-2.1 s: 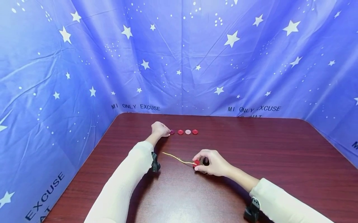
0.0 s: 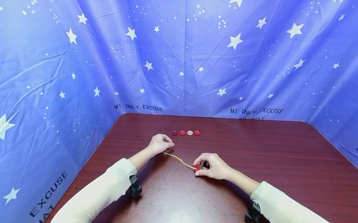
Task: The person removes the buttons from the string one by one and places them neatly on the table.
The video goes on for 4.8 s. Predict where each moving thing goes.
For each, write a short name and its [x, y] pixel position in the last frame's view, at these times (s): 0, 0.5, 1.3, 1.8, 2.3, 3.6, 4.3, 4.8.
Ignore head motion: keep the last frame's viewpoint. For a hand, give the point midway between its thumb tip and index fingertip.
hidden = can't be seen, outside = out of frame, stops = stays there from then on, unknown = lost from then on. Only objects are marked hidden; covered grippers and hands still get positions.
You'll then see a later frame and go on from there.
yellow string with buttons: [187, 165] [187, 165] [186, 166] [186, 166] [187, 165] [192, 167] [201, 166] [198, 167]
left hand: [175, 145] [175, 146] [174, 148] [173, 149] [183, 152] [196, 166] [199, 167] [197, 165]

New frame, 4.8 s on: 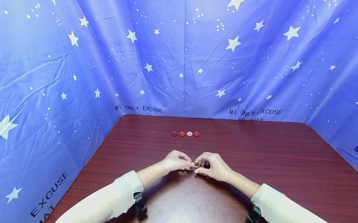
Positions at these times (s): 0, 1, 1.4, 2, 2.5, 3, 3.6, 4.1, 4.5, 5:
yellow string with buttons: [197, 167] [193, 168] [192, 168] [192, 167] [190, 163] stops
left hand: [196, 165] [192, 163] [191, 163] [191, 162] [186, 158] [185, 156] [181, 155] [179, 155] stops

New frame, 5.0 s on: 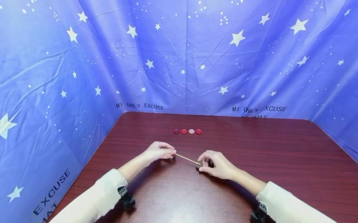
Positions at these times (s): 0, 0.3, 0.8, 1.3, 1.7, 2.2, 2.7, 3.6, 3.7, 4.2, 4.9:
red button: hidden hidden hidden hidden hidden hidden hidden [162, 138] [162, 135] [167, 131] [169, 131]
left hand: [178, 153] [176, 152] [174, 151] [171, 151] [169, 148] [166, 147] [165, 145] [164, 136] [165, 134] [168, 130] [171, 130]

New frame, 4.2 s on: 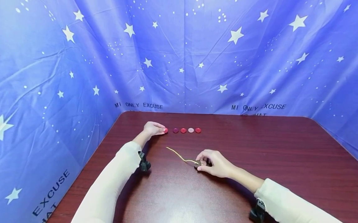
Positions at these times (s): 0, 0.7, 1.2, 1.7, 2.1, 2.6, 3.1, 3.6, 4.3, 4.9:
yellow string with buttons: [186, 160] [185, 161] [186, 162] [186, 162] [186, 161] [186, 162] [186, 162] [188, 162] [194, 165] [201, 165]
left hand: [167, 129] [170, 129] [170, 130] [168, 129] [163, 130] [164, 136] [177, 145] [189, 156] [196, 164] [199, 166]

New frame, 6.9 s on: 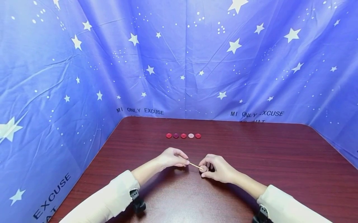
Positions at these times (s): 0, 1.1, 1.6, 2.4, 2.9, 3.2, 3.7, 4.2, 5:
left hand: [191, 162] [187, 161] [186, 160] [184, 159] [183, 158] [182, 157] [180, 156] [177, 153] [168, 149]

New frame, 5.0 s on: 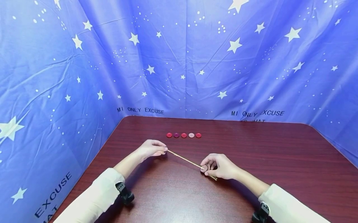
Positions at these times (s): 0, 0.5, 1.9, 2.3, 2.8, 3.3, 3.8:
brown button: hidden hidden [182, 142] [190, 140] [197, 140] stops
left hand: [168, 149] [163, 147] [183, 142] [192, 140] [198, 139] stops

